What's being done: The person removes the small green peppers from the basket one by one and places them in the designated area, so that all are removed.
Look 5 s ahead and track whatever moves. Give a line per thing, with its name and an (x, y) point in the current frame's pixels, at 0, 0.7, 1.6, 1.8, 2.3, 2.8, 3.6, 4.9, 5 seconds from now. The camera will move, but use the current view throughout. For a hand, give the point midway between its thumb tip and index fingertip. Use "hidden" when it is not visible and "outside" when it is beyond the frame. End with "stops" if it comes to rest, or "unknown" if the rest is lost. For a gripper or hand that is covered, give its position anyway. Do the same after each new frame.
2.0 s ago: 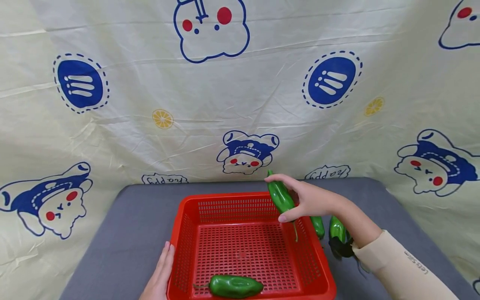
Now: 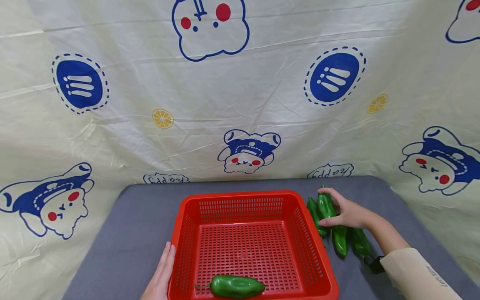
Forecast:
right hand: (326, 204) (325, 209) (328, 189) (320, 188) (295, 203) (272, 239) (254, 276) (248, 282) (250, 282)

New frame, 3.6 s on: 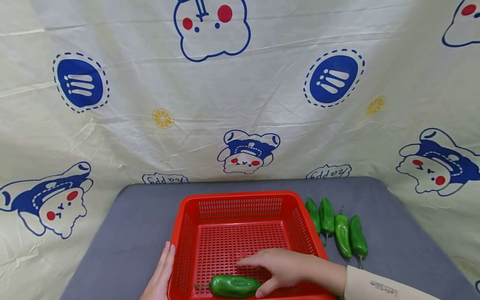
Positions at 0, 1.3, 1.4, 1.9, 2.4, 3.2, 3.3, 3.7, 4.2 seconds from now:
small green pepper: (235, 286) (236, 287) (237, 286) (241, 271) (250, 237) (269, 216) (274, 212) (295, 205) (316, 206)
right hand: (254, 276) (248, 282) (249, 282) (253, 267) (261, 240) (278, 220) (282, 217) (305, 210) (324, 210)

